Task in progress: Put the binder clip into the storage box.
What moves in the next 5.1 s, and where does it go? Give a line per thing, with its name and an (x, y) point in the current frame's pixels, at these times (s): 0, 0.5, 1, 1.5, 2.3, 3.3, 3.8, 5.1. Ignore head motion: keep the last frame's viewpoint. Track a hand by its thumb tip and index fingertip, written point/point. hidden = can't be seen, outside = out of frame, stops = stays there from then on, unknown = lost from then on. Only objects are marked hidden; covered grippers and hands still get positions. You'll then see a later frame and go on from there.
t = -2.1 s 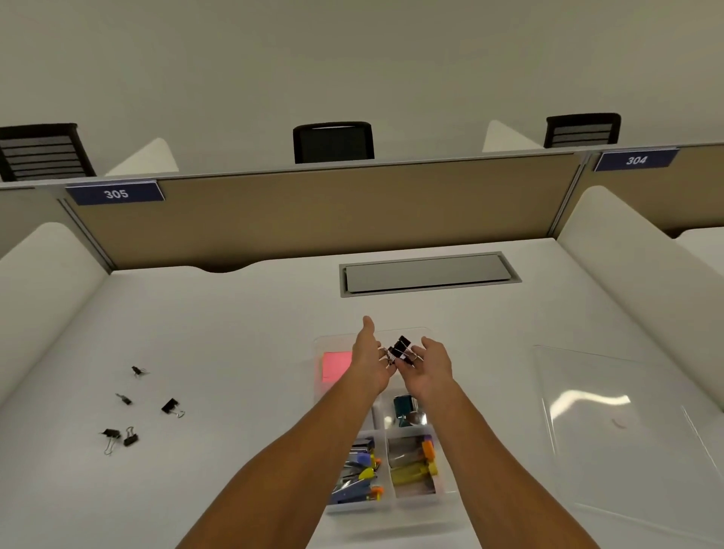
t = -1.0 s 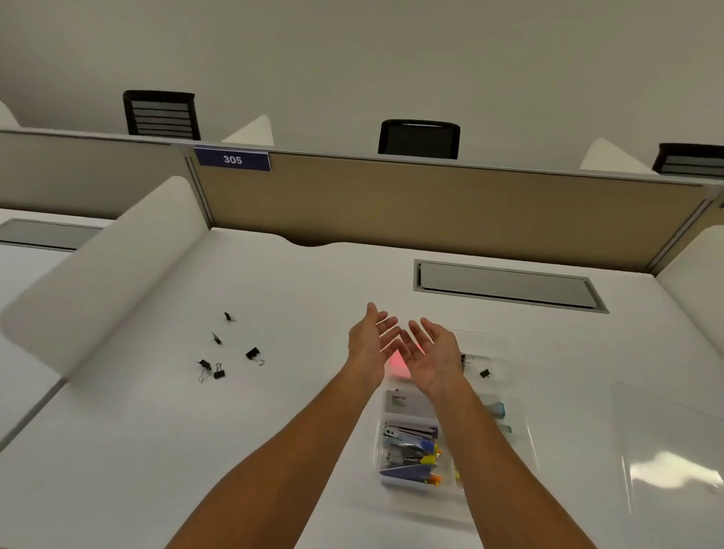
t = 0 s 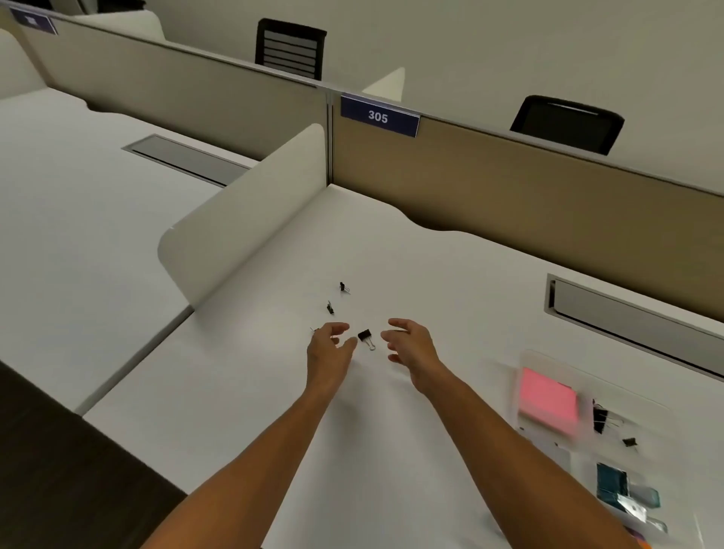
large black binder clip: (365, 336) (363, 334) (348, 315) (346, 308) hidden (405, 370) (486, 369) (671, 456)
black binder clip: (328, 346) (328, 346) (322, 332) (310, 310) hidden (362, 339) (445, 363) (639, 427)
left hand: (354, 337)/(348, 324) (337, 348)/(313, 317) (334, 330)/(312, 305) (327, 318)/(317, 309) (332, 309)/(320, 301) (356, 321)/(365, 337) (445, 342)/(454, 361) (637, 380)/(643, 404)
right hand: (383, 333)/(388, 321) (358, 343)/(361, 320) (328, 327)/(349, 294) (329, 310)/(339, 289) (360, 328)/(356, 324) (397, 377)/(402, 365) (494, 368)/(485, 363) outside/(671, 431)

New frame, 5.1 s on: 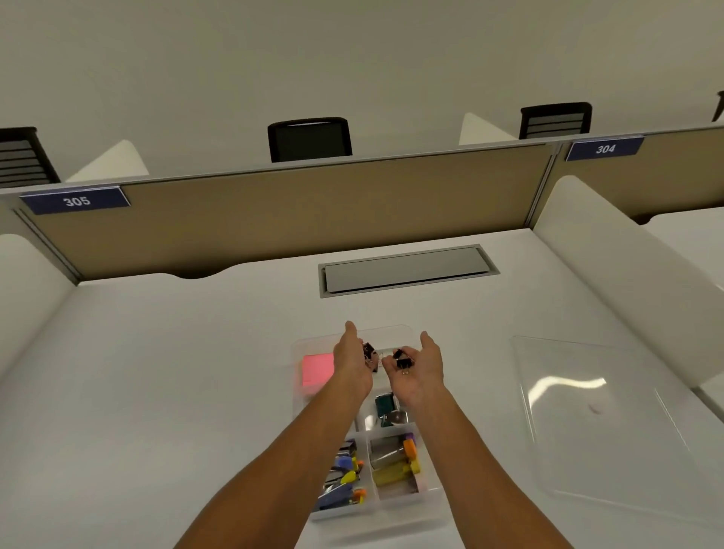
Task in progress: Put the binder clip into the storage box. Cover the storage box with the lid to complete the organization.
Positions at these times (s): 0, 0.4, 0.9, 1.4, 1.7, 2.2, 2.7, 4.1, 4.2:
clear plastic lid: (605, 419) (605, 419) (605, 419) (605, 419) (605, 419) (605, 419) (605, 419) (567, 425) (562, 425)
left hand: (352, 322)/(366, 336) (352, 323)/(368, 337) (364, 351)/(378, 355) (443, 429)/(449, 429) (460, 459)/(467, 459) (465, 490)/(474, 489) (523, 444)/(525, 444) (574, 459)/(543, 445) (570, 460)/(543, 447)
right hand: (417, 331)/(395, 343) (429, 333)/(413, 351) (473, 384)/(456, 379) (516, 428)/(502, 420) (517, 461)/(505, 452) (556, 510)/(542, 497) (619, 484)/(604, 476) (672, 467)/(696, 455) (670, 473)/(679, 456)

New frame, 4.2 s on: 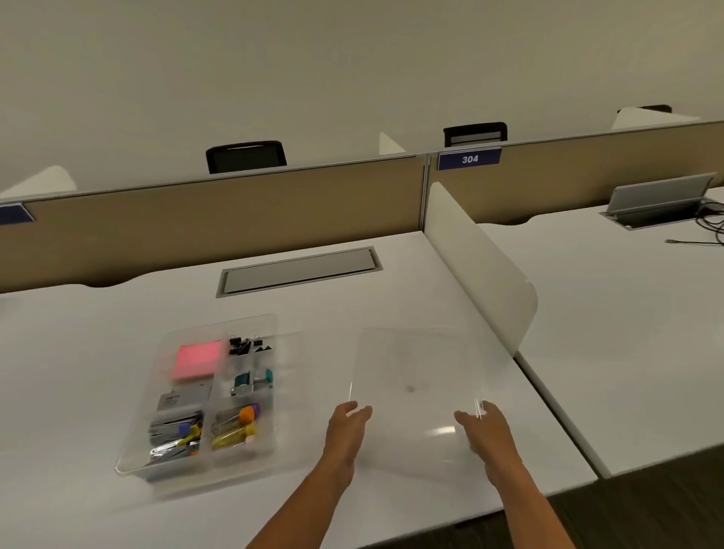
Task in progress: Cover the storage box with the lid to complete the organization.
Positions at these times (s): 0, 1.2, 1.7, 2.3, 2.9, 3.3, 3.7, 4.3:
clear plastic lid: (413, 395) (317, 309) (271, 320) (209, 342) (209, 368) (217, 375) (219, 376) (221, 385)
left hand: (369, 409)/(359, 403) (319, 345)/(315, 322) (195, 351)/(210, 335) (94, 377)/(111, 365) (108, 397)/(122, 381) (128, 396)/(135, 383) (133, 392)/(142, 382) (147, 399)/(154, 393)
right hand: (455, 415)/(477, 404) (283, 412)/(308, 344) (270, 377)/(301, 324) (251, 376)/(281, 373) (243, 396)/(270, 388) (248, 397)/(272, 389) (250, 395)/(277, 385) (250, 380)/(286, 381)

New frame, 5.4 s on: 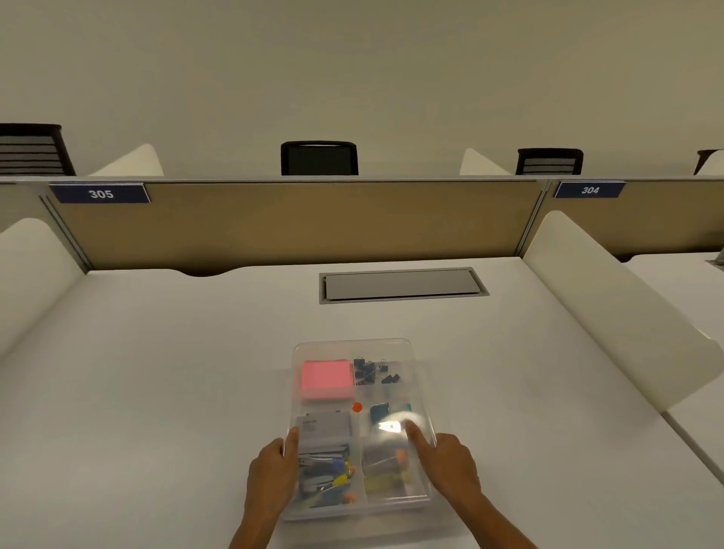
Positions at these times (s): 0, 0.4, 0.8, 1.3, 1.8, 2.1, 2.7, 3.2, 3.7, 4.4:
clear plastic lid: (358, 419) (358, 417) (358, 417) (357, 418) (357, 419) (358, 419) (360, 417) (359, 415) (358, 407) (357, 390)
clear compartment storage box: (358, 430) (358, 430) (358, 430) (358, 430) (358, 430) (358, 430) (358, 430) (358, 430) (359, 415) (357, 398)
left hand: (292, 431)/(295, 463) (306, 396)/(290, 420) (306, 389)/(296, 421) (302, 381)/(289, 403) (332, 375)/(305, 348) (334, 376)/(305, 349) (331, 395)/(322, 385) (355, 446)/(324, 398) (353, 434)/(324, 394) (349, 407)/(327, 380)
right hand: (409, 423)/(426, 461) (404, 389)/(424, 402) (403, 390)/(416, 413) (397, 380)/(421, 378) (374, 374)/(400, 344) (374, 373)/(398, 343) (378, 379)/(384, 368) (371, 455)/(395, 400) (374, 442)/(395, 397) (371, 418)/(390, 378)

